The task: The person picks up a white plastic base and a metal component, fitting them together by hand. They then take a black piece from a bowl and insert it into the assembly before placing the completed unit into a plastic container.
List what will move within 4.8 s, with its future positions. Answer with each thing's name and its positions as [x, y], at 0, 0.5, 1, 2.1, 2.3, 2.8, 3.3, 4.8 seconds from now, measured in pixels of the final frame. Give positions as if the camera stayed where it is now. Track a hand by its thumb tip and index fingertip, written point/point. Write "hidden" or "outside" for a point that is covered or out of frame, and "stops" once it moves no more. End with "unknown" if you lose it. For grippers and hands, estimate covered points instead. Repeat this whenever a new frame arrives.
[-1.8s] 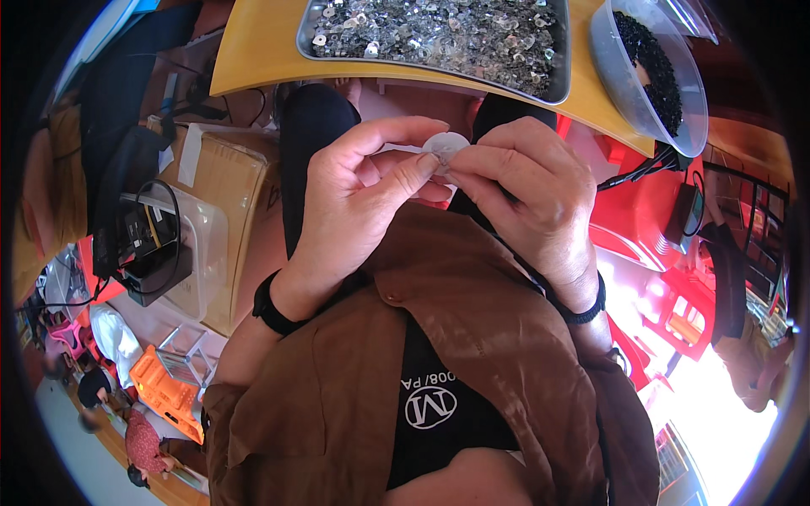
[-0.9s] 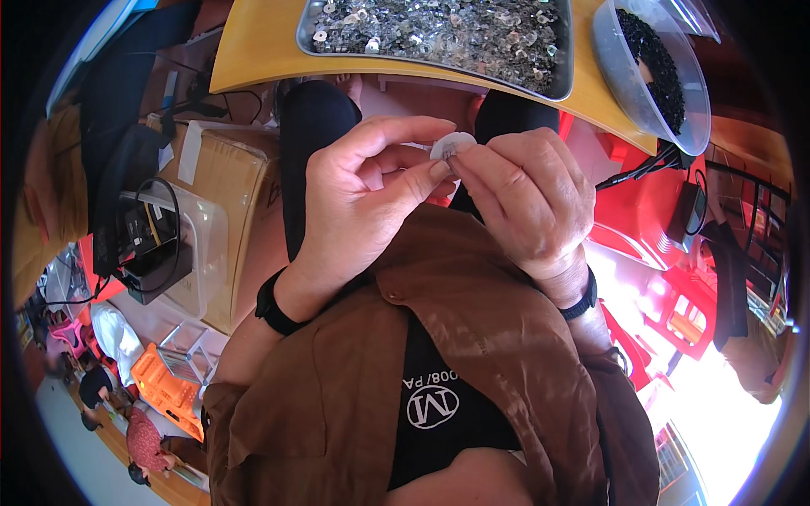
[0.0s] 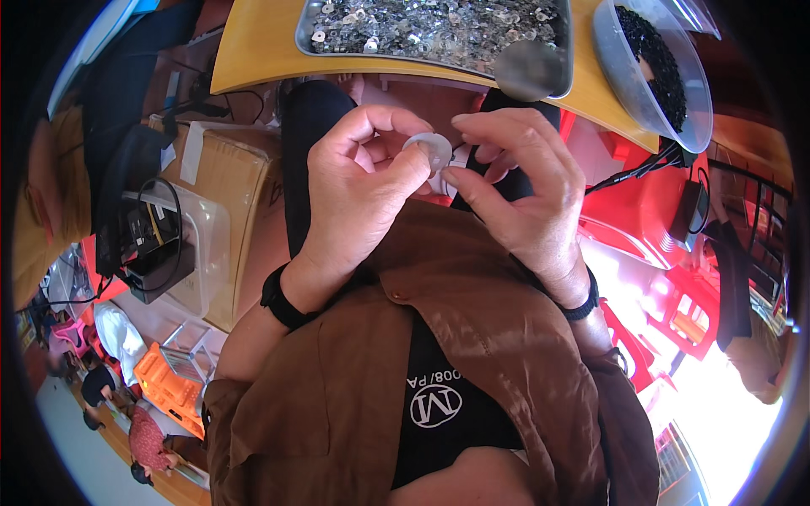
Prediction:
white round plastic base: [428, 152] [451, 138] [392, 173] [448, 147] [439, 147] [453, 157] [444, 137] [447, 168]
left hand: [430, 142]/[426, 129] [435, 149]/[445, 116] [389, 166]/[387, 149] [433, 151]/[445, 119] [428, 150]/[442, 119] [451, 158]/[456, 141] [441, 155]/[453, 138] [457, 186]/[451, 141]
right hand: [464, 166]/[469, 120] [527, 135]/[538, 103] [677, 92]/[677, 84] [679, 60]/[678, 51] [631, 107]/[637, 80] [478, 158]/[472, 148] stops

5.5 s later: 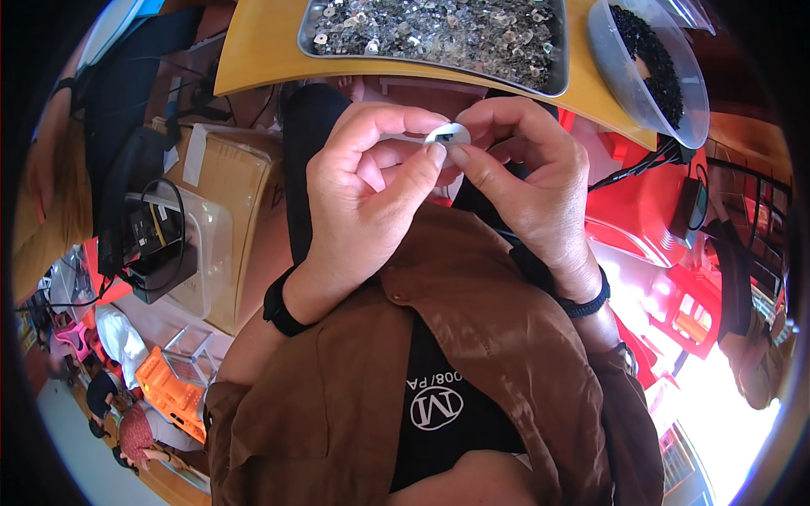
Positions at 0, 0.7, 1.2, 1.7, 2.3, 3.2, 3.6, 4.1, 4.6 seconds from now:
white round plastic base: [447, 137] [452, 155] [456, 142] [464, 139] [485, 154] [445, 153] [457, 145] [453, 152] [448, 139]
small black piece: [444, 138] [452, 160] [452, 146] hidden hidden hidden [453, 142] stops
left hand: [439, 149]/[440, 123] [443, 164]/[448, 143] [444, 153]/[449, 136] [438, 159]/[450, 143] [458, 169]/[471, 159] [435, 155]/[439, 132] [446, 148]/[450, 123] [433, 158]/[440, 138] [432, 155]/[437, 130]
right hand: [461, 149]/[469, 122] [464, 163]/[478, 147] [466, 150]/[475, 130] [463, 155]/[481, 130] [486, 165]/[505, 156] [461, 166]/[469, 146] [471, 155]/[481, 133] [460, 162]/[471, 140] [450, 151]/[469, 121]

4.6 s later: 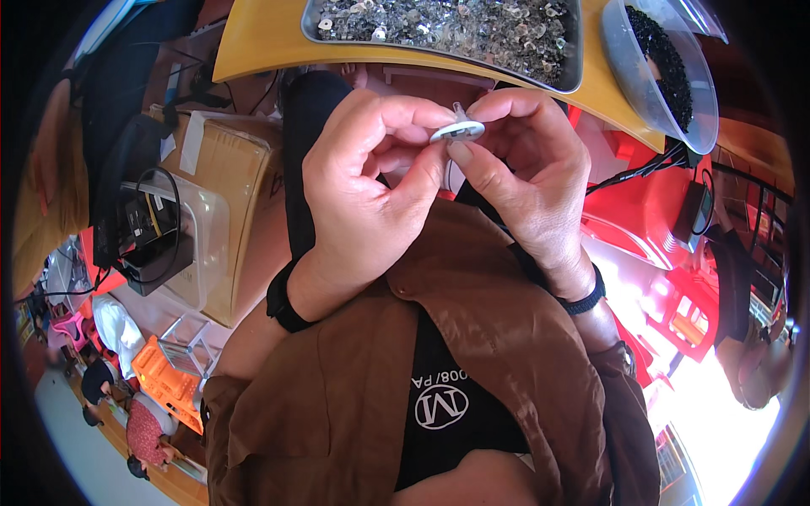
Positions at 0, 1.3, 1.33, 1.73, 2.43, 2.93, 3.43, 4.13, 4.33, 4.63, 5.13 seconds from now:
white round plastic base: [457, 130] [465, 133] [464, 132] [452, 142] [464, 122] [440, 119] [407, 127] [413, 112] [391, 130] [473, 105] hidden
small metal component: hidden hidden hidden hidden [463, 128] [440, 127] hidden hidden hidden hidden hidden
small black piece: [458, 133] [461, 136] [460, 134] [460, 126] [461, 113] [436, 116] hidden hidden hidden hidden hidden
left hand: [440, 146]/[446, 121] [459, 149]/[452, 117] [458, 149]/[451, 117] [445, 147]/[443, 117] [405, 104]/[418, 87] [422, 131]/[423, 103] [401, 134]/[384, 115] [396, 141]/[353, 98] [389, 143]/[368, 130] [381, 137]/[358, 115] [344, 127]/[337, 120]
right hand: [459, 144]/[480, 113] [476, 147]/[493, 122] [476, 147]/[493, 121] [465, 156]/[485, 141] [480, 128]/[486, 108] [458, 130]/[467, 104] [429, 139]/[427, 120] [449, 140]/[442, 117] [430, 149]/[415, 126] [515, 111]/[513, 94] [547, 129]/[547, 100]

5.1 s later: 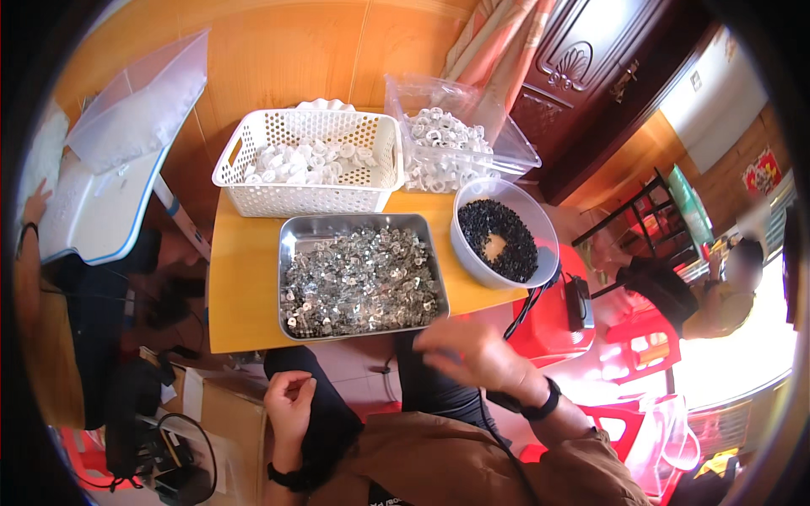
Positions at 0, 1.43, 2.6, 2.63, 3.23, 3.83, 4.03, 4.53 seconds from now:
left hand: [314, 382]/[308, 378] [373, 443]/[369, 435] [390, 455]/[387, 444] [396, 457]/[394, 445] [399, 460]/[405, 449] [396, 443]/[406, 434] [399, 442]/[409, 432] [408, 433]/[416, 426]
right hand: [439, 351]/[433, 338] [529, 393]/[519, 388] [485, 435]/[488, 410] [485, 435]/[488, 406] [477, 433]/[478, 398] [465, 436]/[473, 397] [467, 439]/[476, 400] [473, 438]/[479, 395]

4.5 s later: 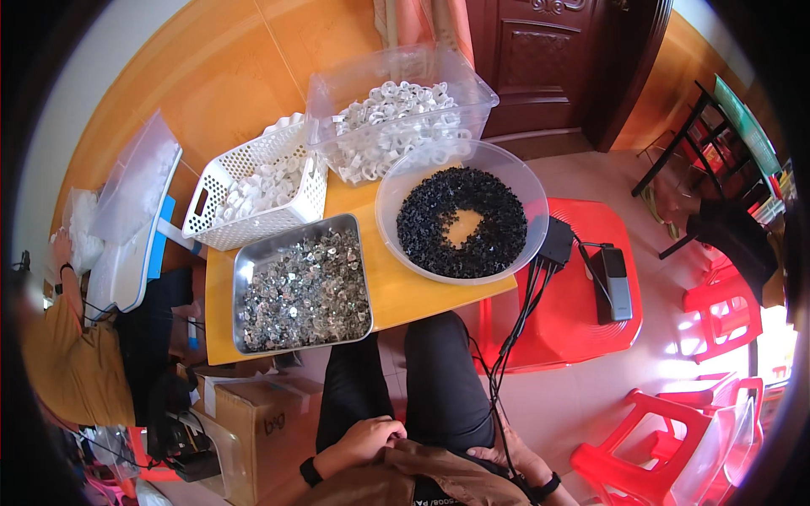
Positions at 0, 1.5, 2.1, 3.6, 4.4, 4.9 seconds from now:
left hand: [392, 442]/[402, 436] [385, 470]/[384, 464] [384, 471]/[382, 466] [291, 439]/[282, 435] [301, 431]/[294, 431] [268, 373]/[234, 350]
right hand: [466, 455]/[493, 402] [476, 448]/[494, 404] [440, 438]/[452, 397] [273, 217]/[273, 196] [445, 401]/[429, 378] [418, 370]/[404, 332]

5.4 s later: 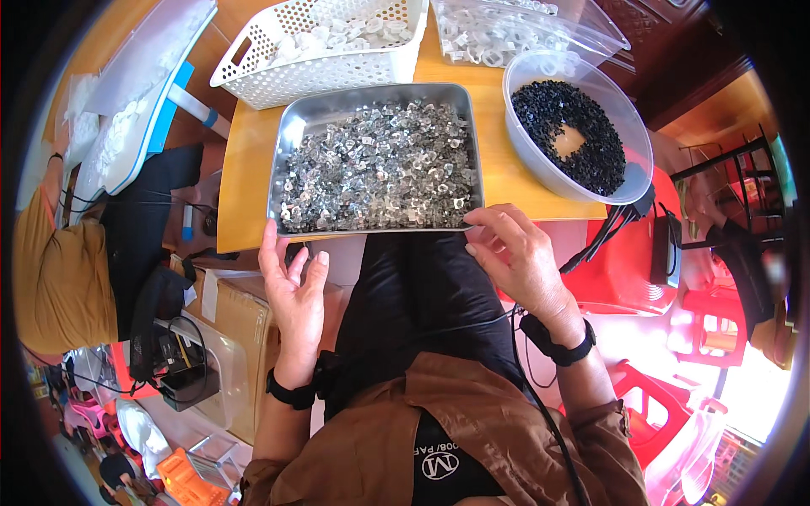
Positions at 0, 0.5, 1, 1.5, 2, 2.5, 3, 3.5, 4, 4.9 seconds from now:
left hand: [322, 254]/[275, 221] [342, 265]/[291, 226] [321, 283]/[290, 254] [338, 292]/[325, 271] [325, 289]/[314, 274] [331, 298]/[321, 281] [330, 294]/[323, 280] [333, 292]/[327, 278] [337, 298]/[333, 286] [340, 303]/[337, 287]
right hand: [477, 250]/[473, 221] [495, 244]/[496, 210] [610, 101]/[612, 48] [360, 36]/[354, 11] [333, 55]/[361, 47] [361, 49]/[386, 51] [281, 47]/[300, 36] [318, 55]/[342, 53] [267, 56]/[282, 40] [309, 58]/[318, 55]

